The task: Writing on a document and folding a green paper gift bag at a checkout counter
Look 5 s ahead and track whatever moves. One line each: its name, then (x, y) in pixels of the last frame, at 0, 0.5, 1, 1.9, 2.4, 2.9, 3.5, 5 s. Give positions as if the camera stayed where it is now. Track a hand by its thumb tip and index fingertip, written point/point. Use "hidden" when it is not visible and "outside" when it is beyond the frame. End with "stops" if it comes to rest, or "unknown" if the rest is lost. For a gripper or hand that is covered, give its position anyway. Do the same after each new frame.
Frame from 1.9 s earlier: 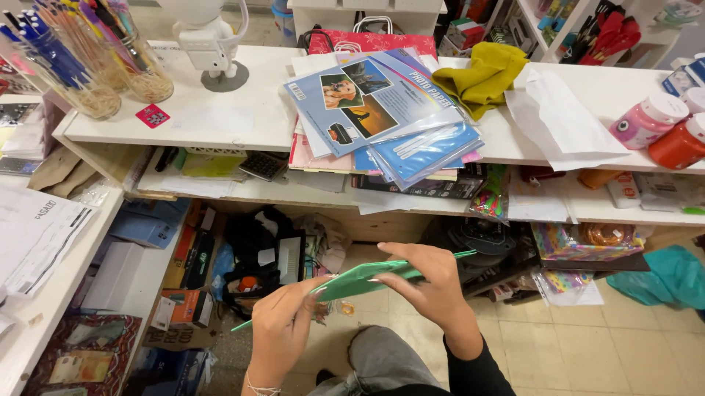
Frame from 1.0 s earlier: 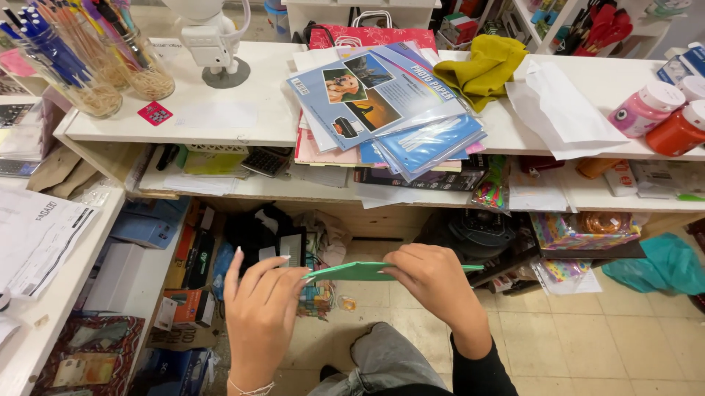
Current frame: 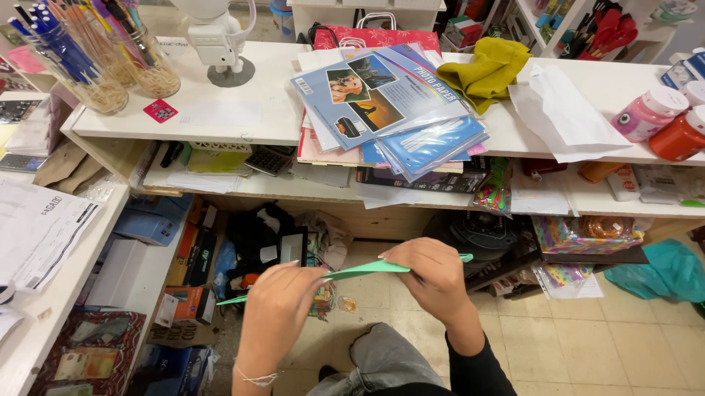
green paper gift bag: (358, 271) (355, 263) (347, 253) (332, 279) (336, 261) (300, 271) (361, 149) (391, 62)
left hand: (323, 281)/(325, 272) (285, 263)/(292, 258) (248, 269)/(244, 277) (290, 267)/(295, 266) (329, 259)/(293, 245) (321, 266)/(328, 274) (375, 298)/(363, 250) (378, 132)/(384, 129)
right hand: (392, 257)/(385, 260) (390, 240)/(440, 203) (424, 229)/(458, 205) (379, 263)/(386, 248) (385, 254)/(387, 256) (399, 270)/(377, 248) (437, 219)/(452, 192) (393, 143)/(390, 128)

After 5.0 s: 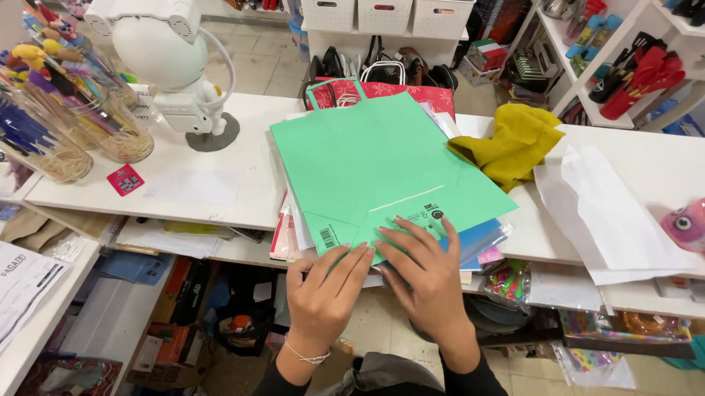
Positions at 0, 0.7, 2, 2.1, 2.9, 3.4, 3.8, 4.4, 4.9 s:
green paper gift bag: (380, 176) (365, 172) hidden hidden hidden hidden hidden hidden hidden
left hand: (359, 262)/(368, 253) (234, 289)/(227, 263) outside outside outside outside outside outside outside
right hand: (382, 263)/(378, 244) (257, 299)/(237, 263) outside outside outside outside outside outside outside

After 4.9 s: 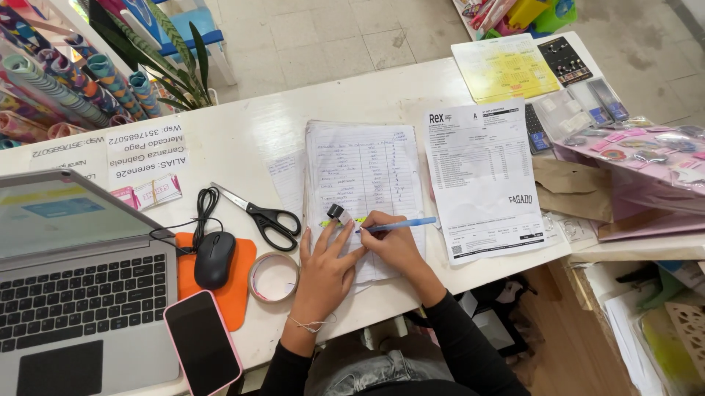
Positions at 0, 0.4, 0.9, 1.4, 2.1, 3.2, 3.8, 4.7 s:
blue ballpoint pen: (399, 224) (399, 227) (402, 227) (399, 228) (402, 227) (361, 205) stops
small roll of white price labels: (337, 212) (337, 212) (337, 212) (337, 212) (337, 211) (352, 219) (369, 236) (346, 216)
left hand: (351, 261)/(369, 249) (352, 261)/(367, 249) (353, 260)/(368, 249) (353, 260)/(368, 249) (353, 260)/(369, 249) (357, 261)/(369, 241) (362, 234)/(340, 211) (358, 226)/(334, 214)
right hand: (360, 230)/(362, 232) (361, 230)/(361, 234) (362, 229)/(363, 235) (362, 227)/(364, 233) (366, 225)/(367, 231) (368, 233)/(372, 226) (373, 245)/(366, 227) (392, 236)/(392, 234)

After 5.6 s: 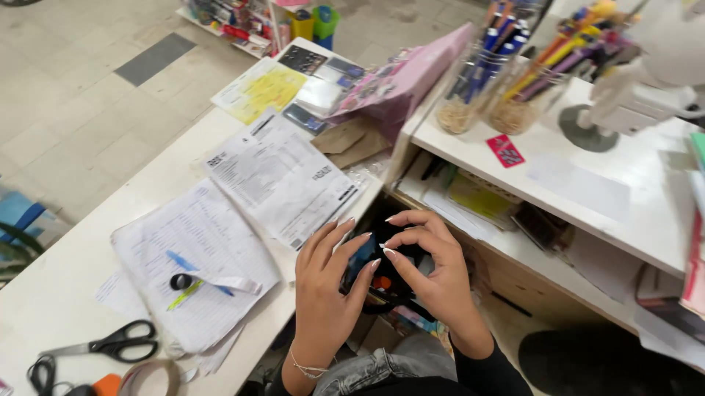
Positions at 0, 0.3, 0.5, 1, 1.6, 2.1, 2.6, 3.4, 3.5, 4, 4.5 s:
green paper gift bag: (698, 152) (698, 152) (698, 152) (698, 152) outside outside outside outside outside outside outside
small white price sticker: (382, 245) (530, 258) (656, 286) outside outside outside outside outside outside outside outside
left hand: (372, 260)/(368, 237) (509, 271)/(513, 246) (605, 290)/(616, 267) outside outside outside outside outside outside outside outside
right hand: (389, 248)/(386, 249) (536, 273)/(531, 264) (662, 304)/(659, 293) outside outside outside outside outside outside outside outside

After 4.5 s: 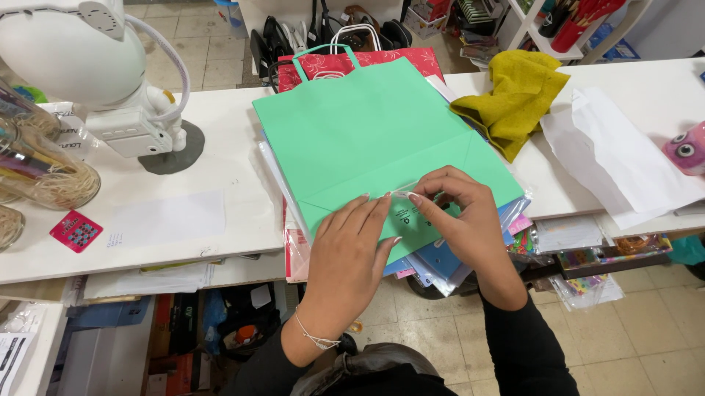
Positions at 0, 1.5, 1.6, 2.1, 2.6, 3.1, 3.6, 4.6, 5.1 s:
left hand: (396, 237)/(389, 197) (395, 240)/(387, 204) (394, 239)/(389, 204) (392, 237)/(391, 204) (386, 235)/(395, 203) (386, 235)/(393, 204) (388, 235)/(394, 204) (390, 235)/(393, 206) (402, 256)/(368, 195)

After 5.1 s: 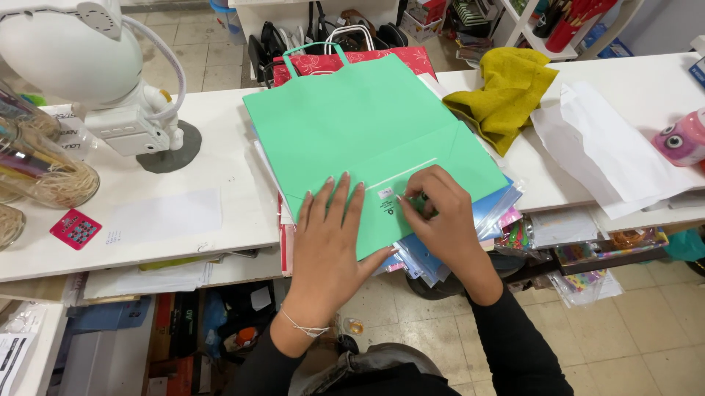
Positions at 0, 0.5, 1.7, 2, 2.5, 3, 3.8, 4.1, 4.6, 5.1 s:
green paper gift bag: (369, 152) (359, 151) (357, 229) (335, 271) (455, 315) outside outside outside outside hidden
left hand: (396, 248)/(362, 189) (353, 236)/(359, 201) (256, 323)/(289, 247) (229, 359)/(286, 310) outside outside outside outside outside unknown
right hand: (403, 196)/(410, 197) (382, 230)/(374, 191) (433, 304)/(401, 264) (450, 383)/(424, 304) outside outside outside outside unknown

